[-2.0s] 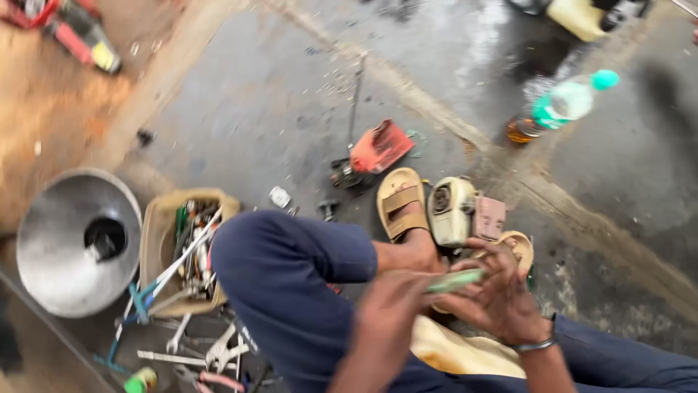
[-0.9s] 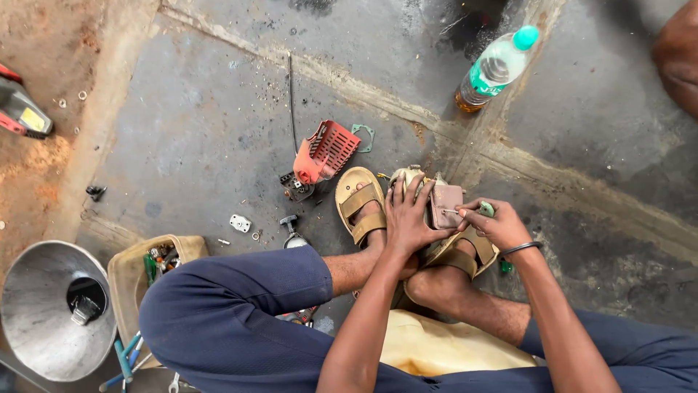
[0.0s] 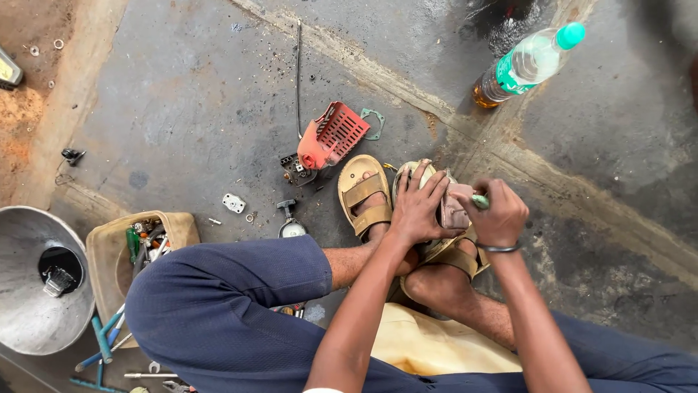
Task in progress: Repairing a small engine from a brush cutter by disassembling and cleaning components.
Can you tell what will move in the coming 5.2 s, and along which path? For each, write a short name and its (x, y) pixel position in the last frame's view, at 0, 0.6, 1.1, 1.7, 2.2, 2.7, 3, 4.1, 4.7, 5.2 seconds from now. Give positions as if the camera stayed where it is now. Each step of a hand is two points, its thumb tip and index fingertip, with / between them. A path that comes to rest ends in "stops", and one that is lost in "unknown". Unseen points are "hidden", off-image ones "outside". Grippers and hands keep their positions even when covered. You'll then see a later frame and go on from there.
pale green T-handle key: (478, 201) (495, 203) (490, 200) (489, 200) (483, 204) (480, 203) (479, 199) (480, 191) stops
left hand: (461, 234)/(445, 176) (458, 233)/(445, 176) (458, 233)/(444, 176) (458, 232)/(442, 177) (452, 221)/(444, 179) (447, 218)/(441, 178) (452, 225)/(436, 177) (452, 227)/(433, 178) (444, 223)/(430, 179) (448, 229)/(429, 180)
right hand: (452, 192)/(479, 188) (484, 188)/(483, 199) (476, 188)/(478, 203) (473, 188)/(476, 200) (481, 189)/(483, 193) (469, 190)/(475, 200) (465, 189)/(478, 194) (461, 195)/(475, 177) (463, 171)/(461, 188) (455, 184)/(463, 194)

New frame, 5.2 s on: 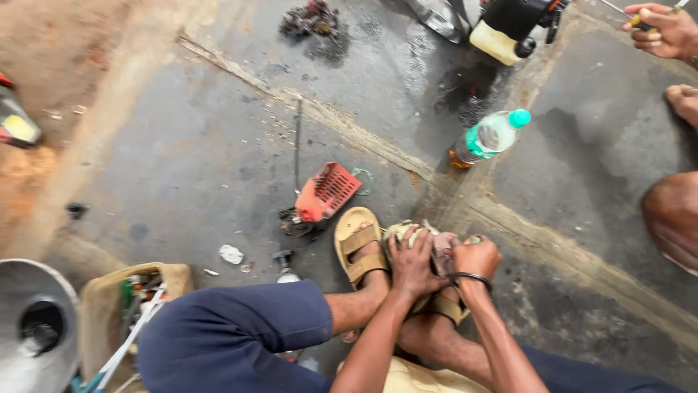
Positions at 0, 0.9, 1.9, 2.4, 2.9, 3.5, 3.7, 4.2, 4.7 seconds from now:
pale green T-handle key: (473, 241) (475, 244) (469, 252) (467, 243) (467, 252) (484, 268) (473, 267) (476, 262) (475, 260)
left hand: (453, 280)/(430, 234) (456, 276)/(432, 233) (441, 280)/(431, 235) (445, 283)/(436, 241) (450, 282)/(438, 234) (439, 289)/(437, 243) (443, 280)/(437, 243) (442, 275)/(435, 239) (438, 284)/(435, 236)
right hand: (454, 237)/(463, 246) (453, 244)/(467, 252) (456, 241)/(470, 244) (443, 247)/(466, 248) (447, 261)/(464, 249) (468, 242)/(489, 247) (466, 249)/(473, 253) (463, 248)/(482, 250) (459, 255)/(470, 254)

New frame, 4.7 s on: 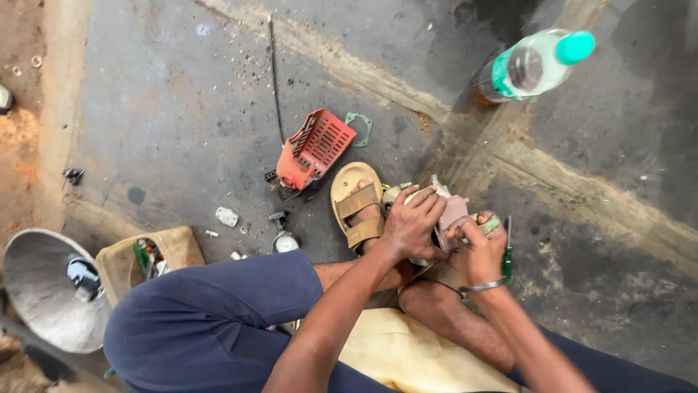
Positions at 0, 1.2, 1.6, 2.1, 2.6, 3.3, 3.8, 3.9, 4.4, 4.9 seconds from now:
small engine with pinkish-brown muffler: (436, 221) (437, 211) (435, 211) (422, 213) (437, 229) stops
pale green T-handle key: (484, 228) (485, 200) (484, 203) (493, 223) (502, 244) (474, 253) (475, 242) (473, 243) (474, 240) (474, 246)
left hand: (440, 250)/(440, 198) (449, 234)/(445, 185) (450, 241)/(444, 191) (440, 255)/(449, 216) (451, 261)/(443, 206) (452, 263)/(441, 208) stops
right hand: (466, 221)/(480, 220) (473, 186)/(483, 195) (463, 199)/(484, 201) (440, 250)/(434, 240) (484, 225)/(498, 238) (445, 241)/(473, 247) (463, 227)/(471, 233) (473, 231)/(474, 240) (455, 234)/(463, 246) (447, 258)/(457, 259)

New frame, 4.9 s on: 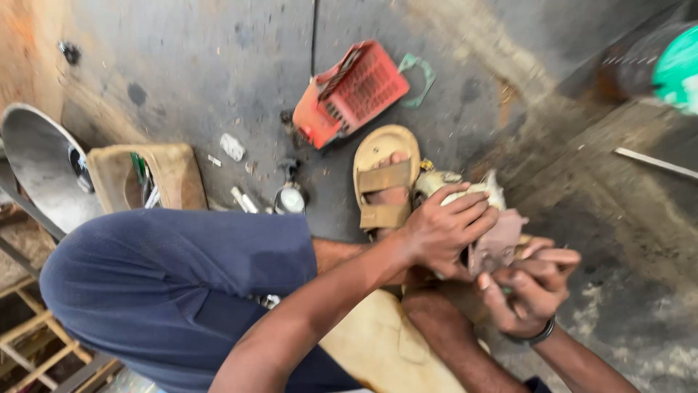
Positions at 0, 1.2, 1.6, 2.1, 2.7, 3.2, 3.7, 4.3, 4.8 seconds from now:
small engine with pinkish-brown muffler: (476, 226) (466, 230) (470, 239) (482, 221) (486, 216) (465, 223) (475, 225) (458, 220) (486, 242)
pale green T-handle key: (523, 273) (545, 266) (529, 281) (536, 243) (557, 239) (547, 236) (539, 233) (512, 247) (537, 289)
left hand: (484, 271)/(494, 212) (470, 271)/(489, 214) (475, 291)/(491, 223) (487, 260)/(503, 199) (496, 254)/(511, 200) (476, 236)/(480, 219) (491, 228)/(495, 217) (484, 245)/(493, 218) (496, 269)/(507, 220)
right hand: (483, 275)/(495, 280) (511, 267)/(535, 253) (509, 304)/(524, 277) (513, 245)/(537, 230) (534, 225)/(560, 234) (505, 223)/(512, 218) (545, 207)/(551, 221) (489, 252)/(496, 248) (553, 266)/(544, 275)

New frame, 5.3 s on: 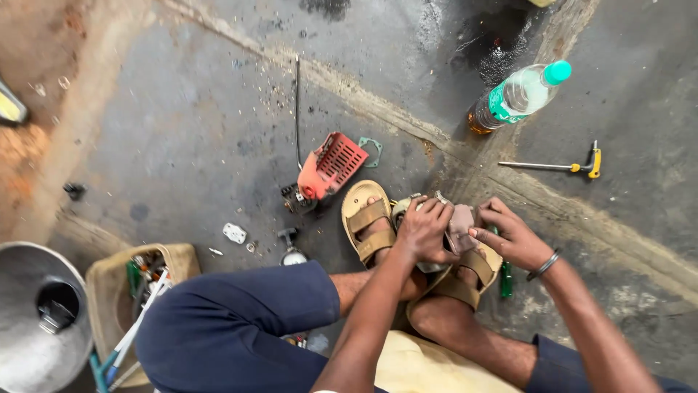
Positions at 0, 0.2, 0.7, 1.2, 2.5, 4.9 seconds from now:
left hand: (458, 258)/(448, 208) (457, 259)/(447, 209) (458, 256)/(449, 209) (458, 257)/(450, 206) (454, 242)/(443, 201) (240, 337)/(246, 346)
right hand: (472, 232)/(477, 226) (466, 234)/(462, 214) (478, 225)/(482, 215) (479, 238)/(476, 225) (471, 244)/(475, 241) unknown

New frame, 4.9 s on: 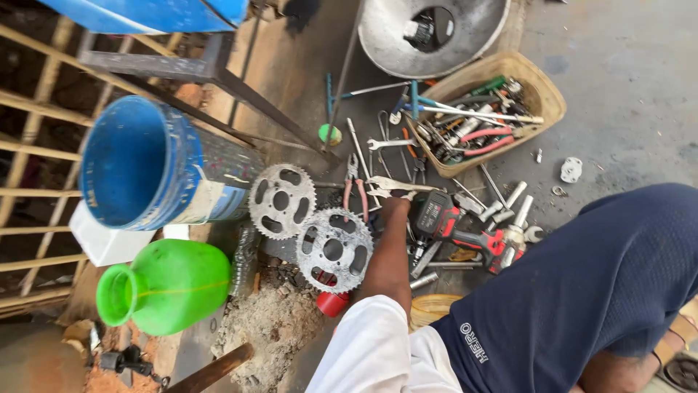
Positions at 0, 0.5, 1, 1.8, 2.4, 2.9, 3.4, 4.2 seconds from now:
silver locking pliers: (397, 188) (395, 167) (653, 151) outside outside outside outside outside
left hand: (409, 196)/(396, 201) (399, 171)/(394, 181) (594, 229)/(555, 230) outside outside outside outside outside

